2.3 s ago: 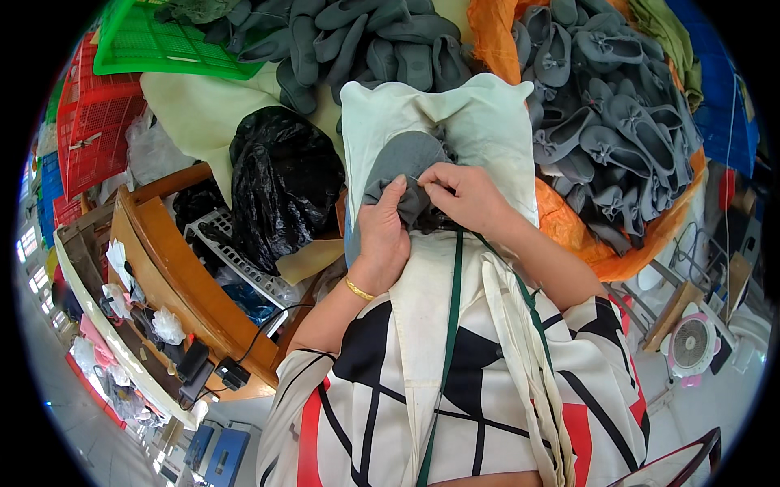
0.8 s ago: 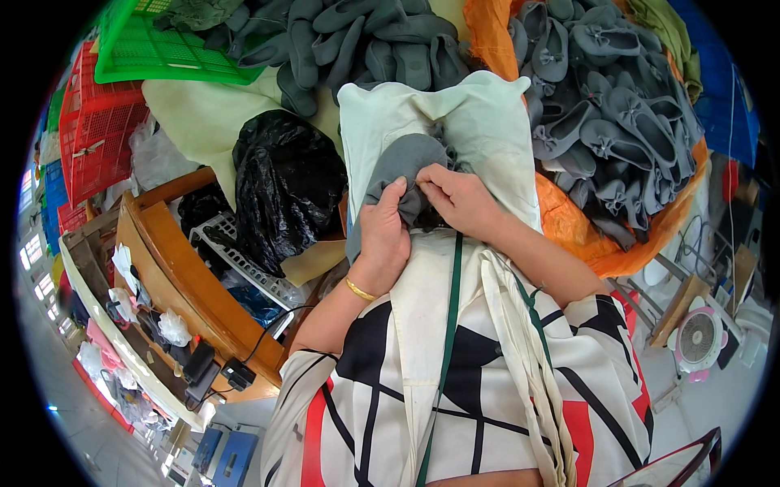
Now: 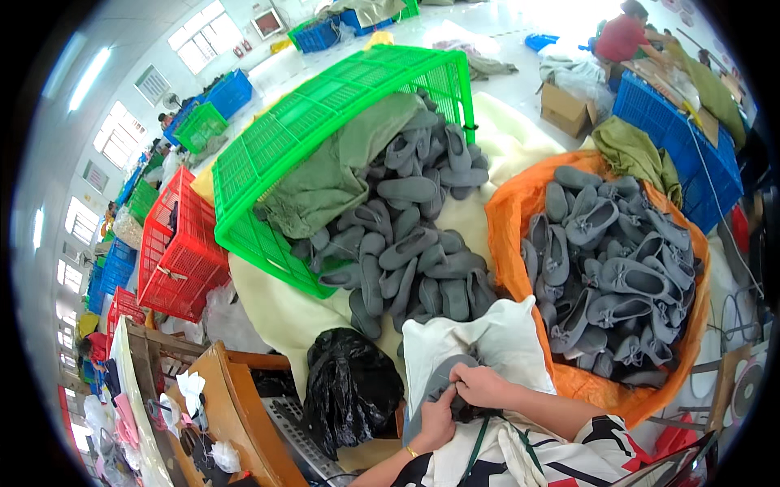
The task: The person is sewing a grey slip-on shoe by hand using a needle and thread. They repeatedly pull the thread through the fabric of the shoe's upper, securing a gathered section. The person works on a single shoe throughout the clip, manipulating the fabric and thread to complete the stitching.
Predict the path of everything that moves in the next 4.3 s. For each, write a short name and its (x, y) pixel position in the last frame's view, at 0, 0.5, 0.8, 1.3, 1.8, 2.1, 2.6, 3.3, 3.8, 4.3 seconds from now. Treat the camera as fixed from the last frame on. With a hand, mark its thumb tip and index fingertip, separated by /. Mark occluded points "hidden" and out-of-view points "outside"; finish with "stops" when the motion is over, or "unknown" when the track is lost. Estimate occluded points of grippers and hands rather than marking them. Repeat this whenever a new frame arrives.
grey slip-on shoe: (441, 387) (437, 385) (444, 352) (478, 378) (477, 374) (480, 374) (476, 371) stops
sewing needle with thread: hidden hidden hidden (558, 333) (605, 321) (598, 321) (479, 391) (477, 390) (477, 389) (484, 398)
left hand: (454, 388)/(456, 384) (483, 390)/(473, 392) (484, 378)/(474, 371) (487, 388)/(483, 380) (481, 387)/(474, 392) (474, 393)/(473, 391) (462, 386)/(473, 387) (463, 385)/(474, 386) (464, 386)/(473, 386) (475, 396)/(479, 390)
right hand: (458, 382)/(458, 375) (481, 375)/(486, 375) (502, 351)/(502, 356) (560, 330)/(560, 341) (606, 318)/(605, 327) (602, 321)/(603, 319) (491, 395)/(487, 393) (487, 394)/(483, 392) (488, 395)/(484, 392) (488, 399)/(488, 401)

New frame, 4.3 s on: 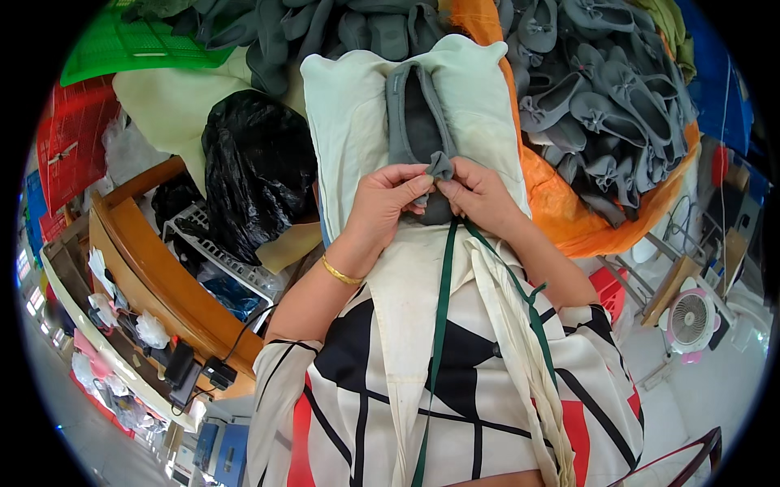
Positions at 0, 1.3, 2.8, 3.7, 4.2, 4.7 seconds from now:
grey slip-on shoe: (420, 136) (417, 139) (421, 142) (405, 150) stops
grey fabric bow: (438, 169) (437, 170) (436, 188) (415, 204) stops
sewing needle with thread: (435, 183) (431, 188) (682, 145) (414, 195) stops
left hand: (423, 178)/(428, 168) (426, 178)/(427, 171) (432, 196)/(430, 185) (399, 218)/(408, 208) stops
right hand: (440, 185)/(440, 188) (437, 184)/(434, 165) (697, 153)/(686, 147) (433, 200)/(426, 195) (433, 200)/(424, 194) (423, 195)/(422, 188)

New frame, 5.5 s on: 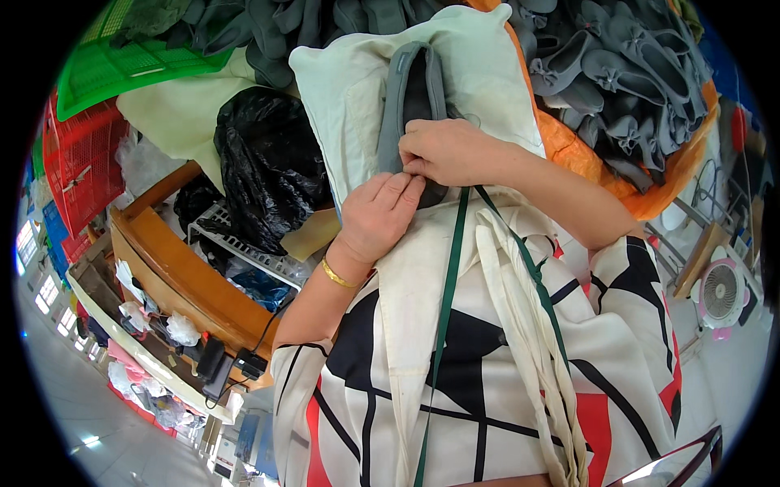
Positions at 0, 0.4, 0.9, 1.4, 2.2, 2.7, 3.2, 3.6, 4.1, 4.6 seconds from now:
grey fabric bow: (432, 178) (433, 176) (430, 176) (418, 174) (420, 168) hidden hidden hidden (420, 166) (413, 170)
sewing needle with thread: (405, 168) (412, 104) (521, 38) (425, 171) (427, 168) hidden hidden hidden (462, 61) (401, 129)
left hand: (409, 196)/(421, 178) (417, 183)/(419, 175) (418, 181)/(416, 172) (414, 181)/(408, 172) (415, 176)/(409, 170) (428, 168)/(423, 165) (433, 160)/(426, 161) (432, 172)/(425, 173) (413, 176)/(411, 162) (403, 179)/(403, 167)
right hand: (415, 166)/(418, 163) (412, 104)/(414, 121) (546, 33)/(537, 43) (440, 175)/(442, 173) (447, 179)/(445, 175) (434, 155)/(440, 152) (430, 130)/(435, 134) (416, 123)/(421, 123) (504, 18)/(499, 34) (435, 149)/(422, 146)

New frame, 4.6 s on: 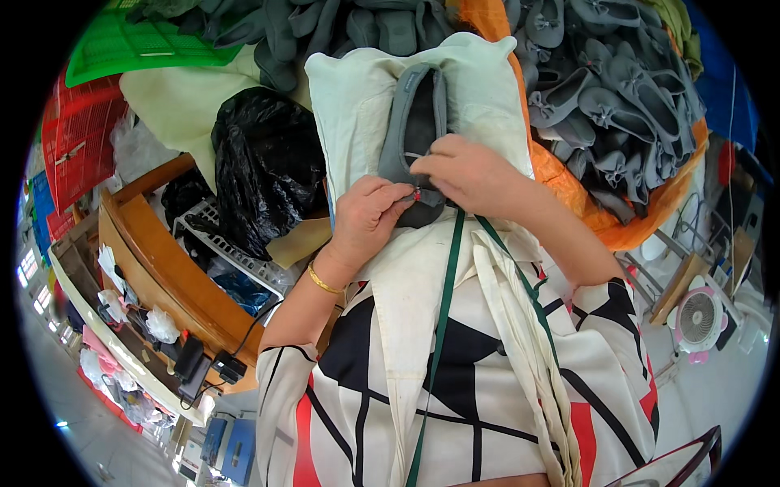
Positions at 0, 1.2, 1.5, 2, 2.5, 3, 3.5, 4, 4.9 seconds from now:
grey slip-on shoe: (414, 140) (414, 143) (414, 144) (334, 124) (369, 153) (364, 153) (366, 154) (356, 152) (339, 142)
grey fabric bow: (418, 195) (420, 188) (420, 186) (298, 133) (349, 118) (352, 126) (357, 125) hidden hidden
sewing needle with thread: (413, 155) (422, 116) (425, 119) (485, 110) (411, 92) (358, 94) (363, 106) hidden hidden
left hand: (407, 202)/(410, 191) (411, 198)/(402, 188) (410, 212)/(394, 208) (268, 116)/(271, 99) (329, 103)/(322, 108) (352, 140)/(339, 130) (348, 132)/(338, 132) (316, 123)/(318, 131) (311, 133)/(313, 139)
right hand: (443, 177)/(431, 173) (421, 127)/(436, 137) (426, 132)/(441, 141) (486, 120)/(495, 123) (419, 107)/(420, 92) (368, 128)/(363, 116) (368, 139)/(385, 131) (346, 84)/(356, 87) (352, 133)/(358, 158)

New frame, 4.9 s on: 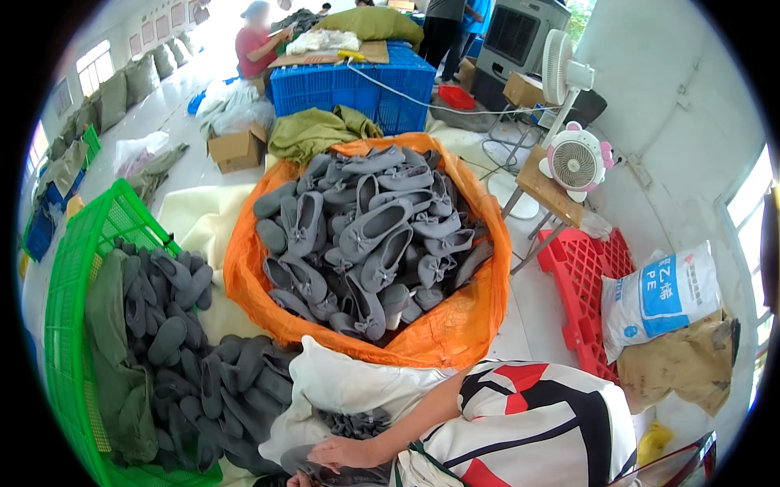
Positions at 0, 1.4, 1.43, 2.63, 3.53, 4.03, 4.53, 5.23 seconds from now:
grey slip-on shoe: (314, 465) (339, 457) stops
sewing needle with thread: hidden (316, 452) (316, 452) (316, 454) (313, 457) (313, 457) (296, 464) (309, 301)
left hand: (299, 472)/(304, 474) (305, 456)/(306, 458) stops
right hand: (310, 457)/(328, 464) (327, 451)/(328, 449) (326, 451)/(329, 450) (331, 453)/(328, 449) (328, 450)/(323, 448) (325, 453)/(321, 450) (297, 454)/(298, 451) (307, 301)/(314, 307)

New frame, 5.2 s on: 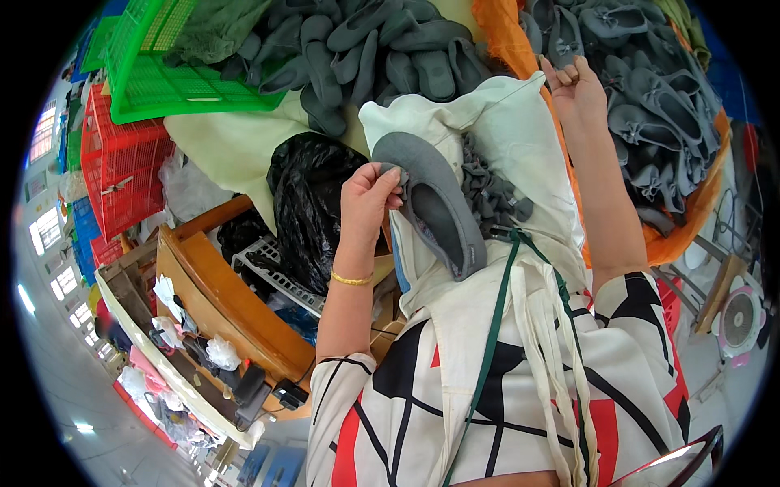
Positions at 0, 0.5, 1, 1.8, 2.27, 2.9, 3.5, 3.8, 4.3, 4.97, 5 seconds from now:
grey slip-on shoe: (433, 202) (433, 204) (435, 210) (466, 242) (475, 238) (472, 244) (473, 242) (481, 230) stops
grey fabric bow: (392, 174) hidden hidden hidden hidden hidden hidden (473, 198) (472, 190) (478, 180) (478, 180)
sewing needle with thread: (573, 58) (423, 137) (399, 122) (509, 208) (505, 238) (493, 205) (483, 198) (559, 140) (581, 139) (704, 144) (711, 150)
left hand: (395, 170)/(396, 175) (402, 182)/(399, 164) (399, 184)/(392, 160) (471, 201)/(483, 187) (495, 208)/(483, 214) (481, 211)/(476, 218) (478, 200)/(476, 207) (463, 192)/(463, 199) (478, 203)/(455, 215) (485, 191)/(471, 173) (485, 191)/(472, 172)
right hand: (569, 55)/(571, 67) (434, 139)/(427, 131) (394, 114)/(398, 137) (504, 218)/(504, 227) (519, 230)/(524, 225) (507, 207)/(507, 205) (490, 190)/(491, 190) (564, 137)/(561, 141) (584, 138)/(583, 143) (708, 154)/(698, 145) (721, 164)/(709, 153)

